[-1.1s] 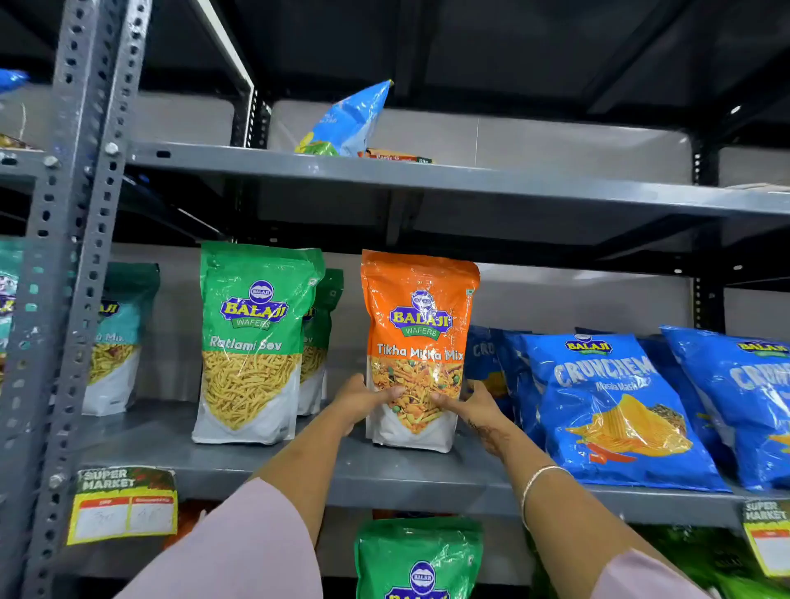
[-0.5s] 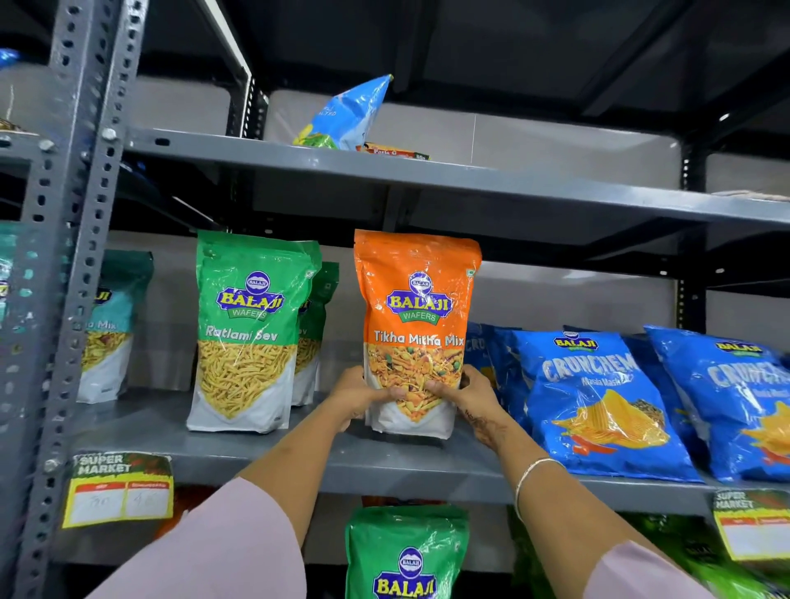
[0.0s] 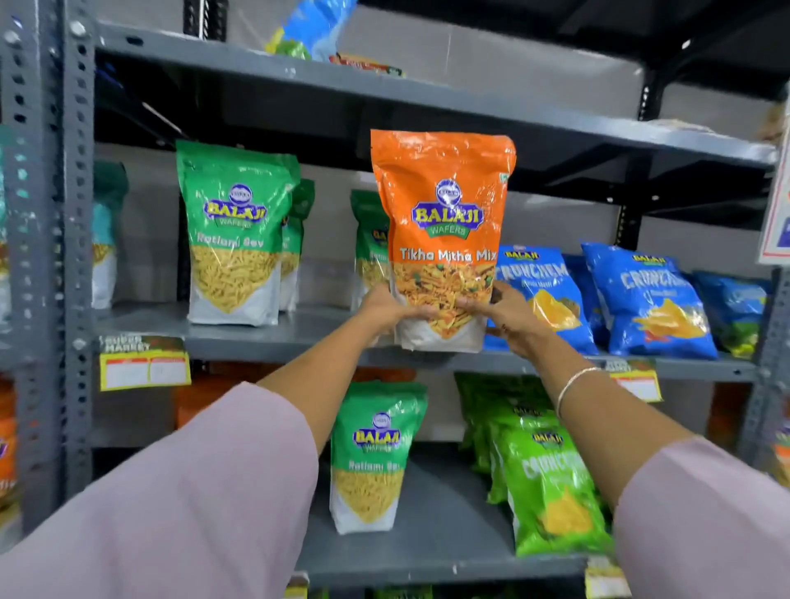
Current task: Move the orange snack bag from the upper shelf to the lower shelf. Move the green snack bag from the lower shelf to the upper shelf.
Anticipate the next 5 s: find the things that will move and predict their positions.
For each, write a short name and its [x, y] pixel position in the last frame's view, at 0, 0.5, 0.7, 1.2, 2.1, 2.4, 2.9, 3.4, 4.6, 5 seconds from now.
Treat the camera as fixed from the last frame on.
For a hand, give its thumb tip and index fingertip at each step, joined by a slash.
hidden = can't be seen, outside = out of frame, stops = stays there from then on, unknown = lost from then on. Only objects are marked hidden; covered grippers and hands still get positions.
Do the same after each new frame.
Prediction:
orange Tikha Mitha Mix snack bag: [443, 242] [523, 336] [508, 405] [475, 449] [465, 454] stops
green Ratlami Sev snack bag: [374, 456] [374, 456] [374, 456] [374, 456] [374, 456] [374, 456] [373, 442] [347, 457] [411, 201] [401, 208]
left hand: [441, 313]/[416, 293] [515, 429]/[475, 392] [505, 496]/[469, 452] [470, 516]/[442, 476] [420, 516]/[386, 512] [347, 505]/[311, 500] [355, 509]/[337, 496] [329, 526]/[309, 512] [385, 293]/[343, 279] [385, 269]/[350, 264]
right hand: [454, 302]/[463, 288] [531, 424]/[531, 394] [522, 491]/[523, 451] [485, 515]/[488, 483] [480, 515]/[484, 522] [391, 514]/[399, 514] [370, 509]/[384, 485] [343, 529]/[364, 501] [413, 298]/[430, 279] [400, 278]/[408, 264]

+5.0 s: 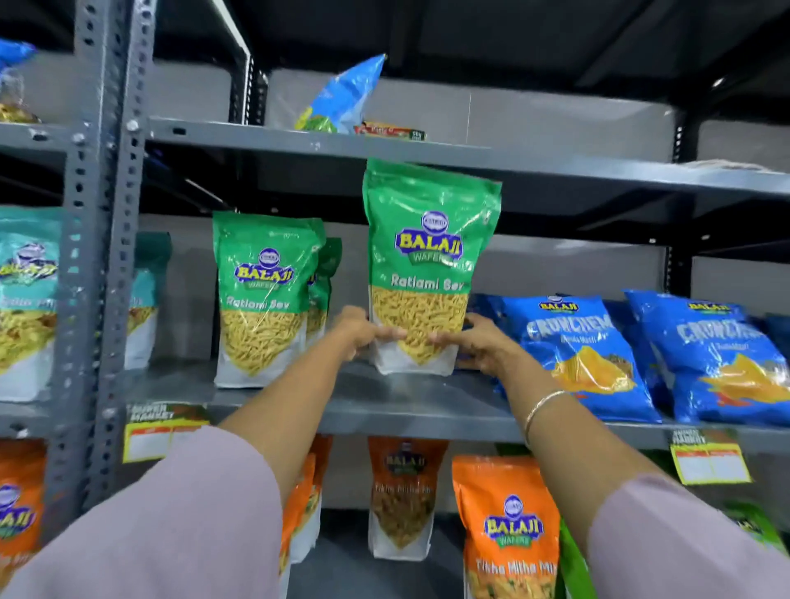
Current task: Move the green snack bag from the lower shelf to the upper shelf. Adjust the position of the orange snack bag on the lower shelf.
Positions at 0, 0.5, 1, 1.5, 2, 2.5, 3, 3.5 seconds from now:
orange Tikha Mitha Mix snack bag: [511, 543] [511, 543] [511, 543] [511, 543] [508, 545] [503, 543] [419, 532] [410, 535]
green Ratlami Sev snack bag: [426, 268] [419, 311] [418, 310] [413, 320] stops
left hand: [410, 333]/[374, 326] [407, 358]/[372, 355] [396, 358]/[363, 345] [432, 513]/[412, 462] [492, 579]/[447, 543] [500, 595]/[476, 573] [408, 581]/[389, 561] [402, 580]/[374, 557]
right hand: [426, 342]/[435, 325] [419, 368]/[430, 360] [430, 364]/[465, 348] [544, 459]/[600, 442] [525, 585]/[562, 568] outside/[525, 565] [424, 584]/[438, 551] [411, 579]/[433, 545]

